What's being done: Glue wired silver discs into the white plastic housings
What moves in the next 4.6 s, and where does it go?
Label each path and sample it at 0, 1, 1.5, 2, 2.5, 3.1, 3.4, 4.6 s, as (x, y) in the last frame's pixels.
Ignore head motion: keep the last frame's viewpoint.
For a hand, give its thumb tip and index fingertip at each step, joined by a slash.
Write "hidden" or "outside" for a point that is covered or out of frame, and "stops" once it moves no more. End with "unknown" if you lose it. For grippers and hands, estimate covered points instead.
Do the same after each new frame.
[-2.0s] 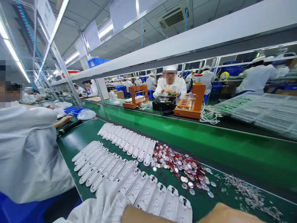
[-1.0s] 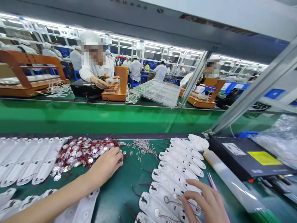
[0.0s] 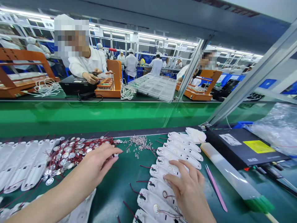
wired silver disc: (116, 155) (123, 164) (146, 221) (163, 187) (172, 168) (171, 167) (171, 167) hidden
wired silver disc: hidden hidden hidden hidden hidden hidden (106, 176) (126, 183)
left hand: (116, 155)/(122, 153) (122, 164)/(129, 167) outside/(143, 221) (97, 169)/(99, 171) (102, 168)/(104, 171) (105, 164)/(104, 170) (108, 163)/(108, 167) (124, 179)/(127, 179)

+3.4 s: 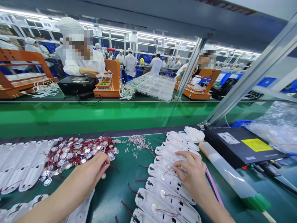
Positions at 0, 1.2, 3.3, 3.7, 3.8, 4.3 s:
wired silver disc: (103, 176) (123, 183) outside (174, 169) (183, 152) (174, 151)
left hand: (106, 163)/(106, 167) (121, 178)/(124, 178) outside (118, 174)/(123, 169) (107, 154)/(110, 153) (110, 156)/(110, 158)
right hand: (174, 165)/(174, 169) (147, 193)/(145, 171) unknown

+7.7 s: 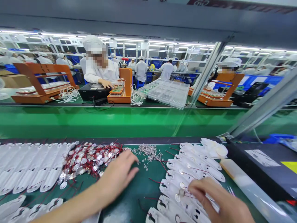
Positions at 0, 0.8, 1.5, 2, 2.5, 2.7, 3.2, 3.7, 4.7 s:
wired silver disc: hidden hidden hidden (148, 170) (166, 198) (166, 195) (203, 149) (198, 150) hidden
pink tweezers: (232, 193) (232, 193) (232, 193) (232, 193) (232, 193) (232, 193) (232, 193) (232, 193) (265, 204)
left hand: (135, 169)/(138, 164) (128, 147)/(129, 150) (128, 150)/(126, 149) (148, 168)/(146, 172) (173, 200)/(164, 195) (172, 195)/(164, 191) (158, 179)/(157, 176) (150, 172)/(148, 174) (181, 147)/(180, 149)

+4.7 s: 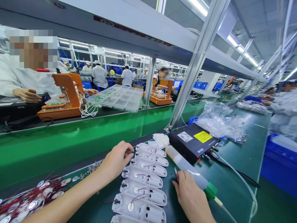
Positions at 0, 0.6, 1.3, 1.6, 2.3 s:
pink tweezers: (177, 177) (205, 173) (185, 156) (175, 154) (174, 156)
left hand: (131, 152)/(132, 153) (147, 143)/(146, 145) (142, 149)/(145, 144) stops
right hand: (177, 180)/(178, 181) (192, 171)/(193, 167) (183, 162)/(178, 157) (176, 160)/(170, 156) (180, 164)/(168, 157)

